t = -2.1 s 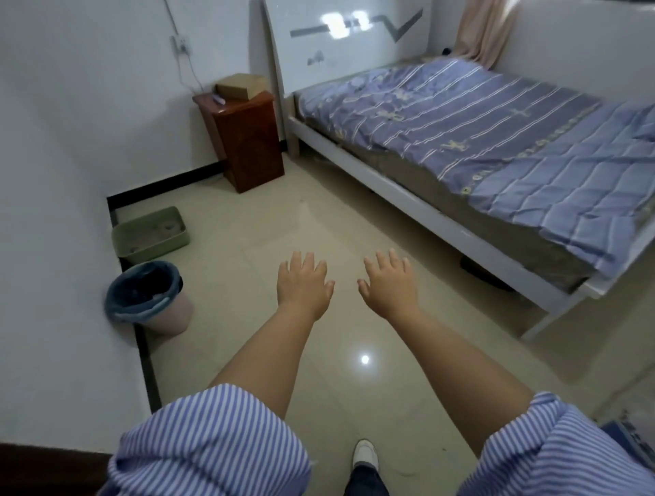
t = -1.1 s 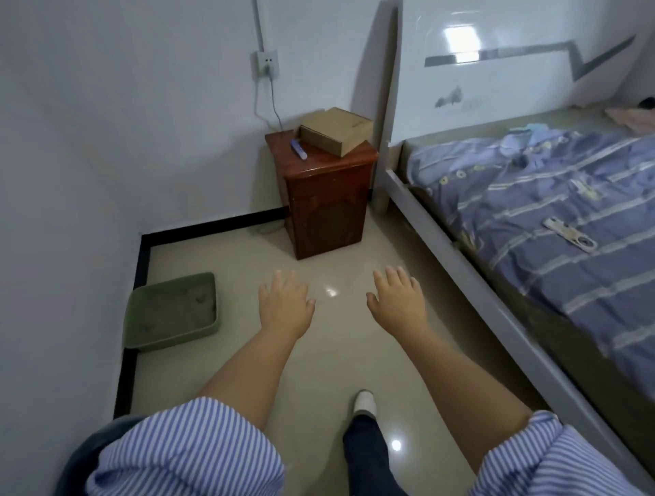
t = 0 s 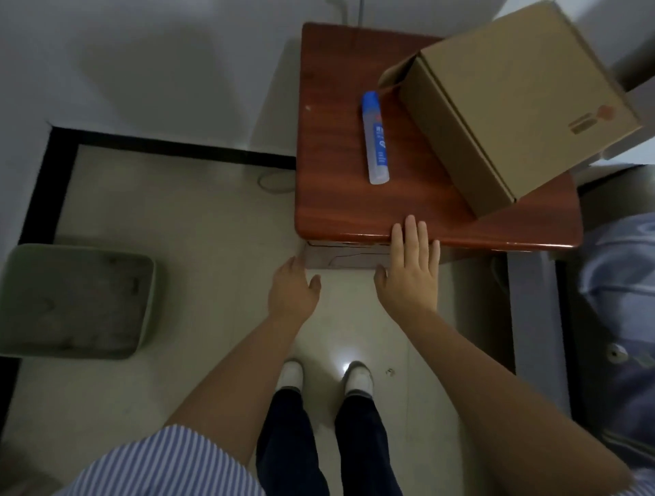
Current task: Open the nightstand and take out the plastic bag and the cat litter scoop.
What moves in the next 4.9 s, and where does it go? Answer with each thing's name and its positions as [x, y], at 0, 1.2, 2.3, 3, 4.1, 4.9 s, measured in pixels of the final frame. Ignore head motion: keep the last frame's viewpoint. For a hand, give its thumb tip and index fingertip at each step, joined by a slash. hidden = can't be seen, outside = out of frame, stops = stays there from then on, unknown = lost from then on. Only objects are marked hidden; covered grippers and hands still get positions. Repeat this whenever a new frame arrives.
red-brown wooden nightstand door: [368, 256] [398, 276] [456, 313] [465, 296] stops
left hand: [314, 275]/[297, 250] [307, 347]/[317, 316] [501, 360]/[531, 337] [449, 360]/[454, 325] [253, 336]/[242, 312] [307, 297]/[305, 285]
right hand: [386, 264]/[400, 224] [390, 332]/[393, 333] [532, 405]/[530, 408] [503, 382]/[510, 354] [309, 305]/[316, 287] [355, 268]/[366, 267]

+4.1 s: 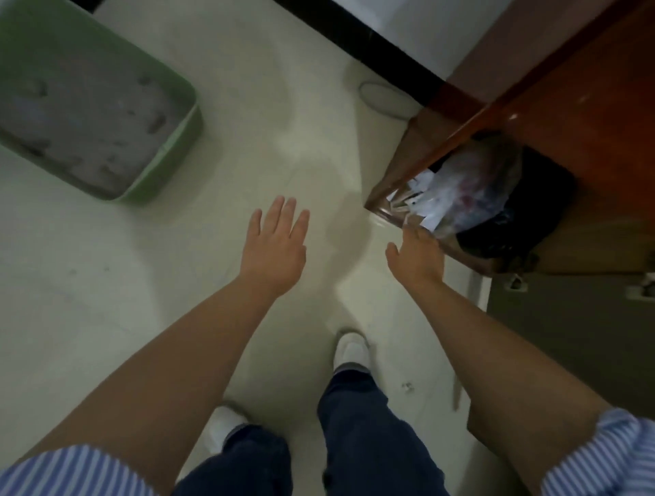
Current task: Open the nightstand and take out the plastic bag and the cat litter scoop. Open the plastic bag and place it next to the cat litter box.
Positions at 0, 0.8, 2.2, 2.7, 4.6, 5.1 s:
clear plastic bag with red print: [473, 186] [470, 198] [274, 216] [129, 142] [47, 266] [67, 267]
white slotted litter scoop: hidden [421, 204] [176, 207] [84, 154] [112, 157] [112, 157]
left hand: [305, 239]/[305, 198] [365, 244]/[368, 230] [172, 265]/[164, 264] [100, 171]/[76, 169] [6, 289]/[16, 294] outside
right hand: [392, 244]/[408, 226] [448, 237]/[458, 243] [233, 236]/[237, 238] [171, 170]/[184, 176] [67, 187]/[41, 207] [141, 201]/[108, 200]

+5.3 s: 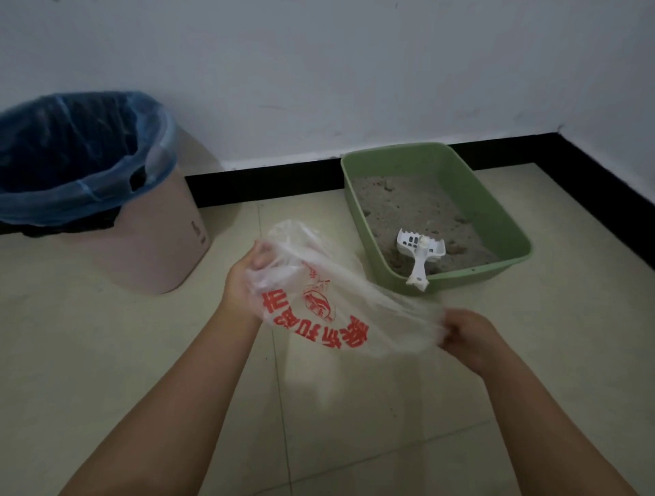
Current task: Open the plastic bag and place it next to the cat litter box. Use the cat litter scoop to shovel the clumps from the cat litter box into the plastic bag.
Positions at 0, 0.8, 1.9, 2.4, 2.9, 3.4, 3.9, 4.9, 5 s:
clear plastic bag with red print: [336, 302] [351, 283] [269, 281] [295, 259] [290, 259] [293, 273] [321, 242] stops
white slotted litter scoop: [421, 256] [421, 256] [421, 256] [421, 256] [421, 256] [421, 256] [421, 256] [459, 244] [454, 243]
left hand: [268, 246]/[291, 254] [286, 284]/[287, 285] [225, 270]/[220, 275] [257, 252]/[255, 230] [235, 262]/[245, 279] [241, 262]/[218, 261] [297, 254]/[283, 225] [376, 232]/[360, 209] [377, 231]/[361, 209]
right hand: [428, 325]/[428, 320] [400, 262]/[409, 271] [308, 240]/[329, 238] [319, 231]/[317, 239] [308, 264]/[301, 260] [311, 282]/[312, 279] [368, 211]/[363, 214] [486, 225]/[487, 231] [483, 223]/[483, 231]

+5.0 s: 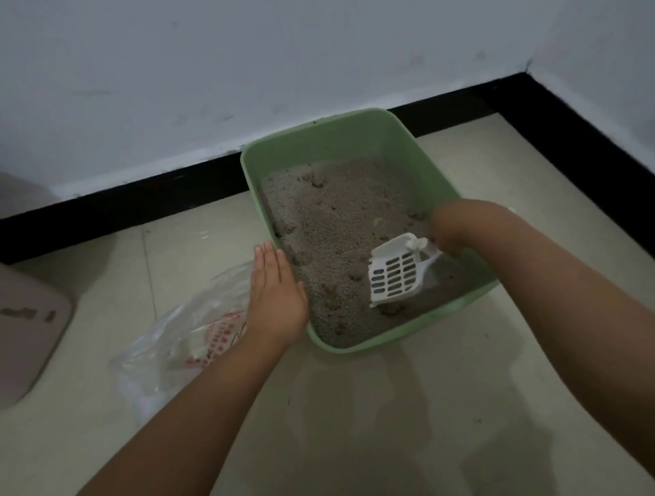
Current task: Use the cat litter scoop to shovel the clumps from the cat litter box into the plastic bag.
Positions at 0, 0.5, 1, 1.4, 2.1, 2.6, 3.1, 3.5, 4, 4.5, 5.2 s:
clear plastic bag with red print: [194, 335] [194, 335] [194, 335] [194, 335] [194, 335] [194, 335] [194, 335] [189, 355] [202, 343] [209, 335] [209, 335]
white slotted litter scoop: [407, 266] [377, 289] [363, 279] [369, 246] [378, 237] [386, 225] [315, 246] [251, 305] [263, 264] [415, 234] [444, 235]
left hand: [297, 273]/[272, 239] [296, 272]/[274, 240] [298, 276]/[273, 240] [298, 275]/[275, 238] [297, 275]/[274, 240] [297, 277]/[276, 239] [233, 286]/[214, 251] [140, 330]/[137, 349] [159, 327]/[135, 314] [309, 264]/[289, 228] [313, 259]/[284, 235]
right hand: [444, 240]/[444, 249] [402, 280]/[382, 274] [396, 275]/[388, 274] [406, 259]/[399, 249] [412, 253]/[406, 243] [420, 245]/[418, 237] [364, 257]/[359, 245] [283, 295]/[278, 279] [304, 268]/[301, 257] [435, 241]/[447, 238] [453, 243]/[471, 238]

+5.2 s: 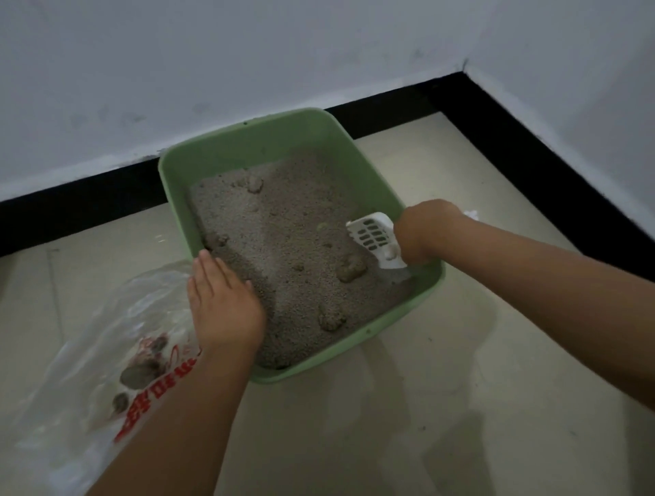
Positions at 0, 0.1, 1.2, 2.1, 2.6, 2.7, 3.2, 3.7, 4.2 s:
clear plastic bag with red print: [123, 368] [123, 368] [123, 368] [123, 368] [123, 368] [123, 368] [123, 368] [122, 389] [130, 371]
white slotted litter scoop: [382, 241] [384, 244] [325, 242] [322, 228] [328, 226] [319, 226] [214, 284] [121, 355] [137, 318]
left hand: [241, 276]/[207, 251] [240, 277]/[208, 251] [245, 272]/[209, 249] [247, 272]/[210, 248] [247, 272]/[211, 248] [246, 271]/[209, 248] [64, 348]/[6, 320] [24, 418]/[36, 420] [22, 411]/[31, 414]
right hand: [390, 251]/[408, 244] [403, 250]/[413, 247] [356, 264]/[370, 267] [344, 256]/[355, 266] [344, 256]/[357, 267] [341, 261]/[358, 268] [245, 311]/[262, 316] [169, 359]/[172, 346] [187, 324]/[187, 314]

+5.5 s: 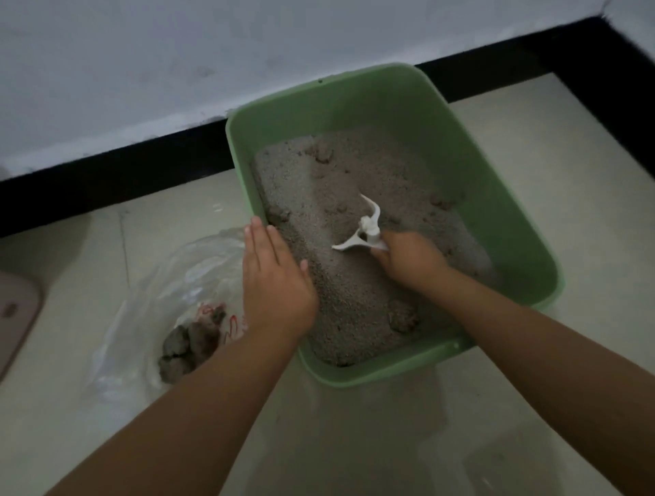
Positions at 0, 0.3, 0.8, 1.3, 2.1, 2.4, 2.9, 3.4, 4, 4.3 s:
clear plastic bag with red print: [176, 329] [176, 329] [176, 329] [176, 329] [176, 329] [176, 329] [177, 353] [166, 326] stops
white slotted litter scoop: [363, 229] [352, 221] [385, 193] [391, 178] [372, 207] [245, 273] [217, 286] [388, 243] [322, 237] [312, 214]
left hand: [299, 253]/[261, 217] [297, 251]/[259, 215] [295, 251]/[259, 216] [295, 252]/[258, 218] [278, 267]/[238, 224] [116, 344]/[55, 320] [111, 337]/[95, 329] [270, 239]/[231, 206] [283, 236]/[248, 205] [278, 239]/[245, 206]
right hand: [369, 242]/[376, 241] [361, 233]/[371, 233] [407, 228]/[416, 229] [417, 215]/[428, 216] [406, 246]/[415, 236] [282, 293]/[290, 279] [299, 332]/[288, 312] [421, 260]/[435, 271] [337, 253]/[339, 260] [320, 229]/[326, 234]

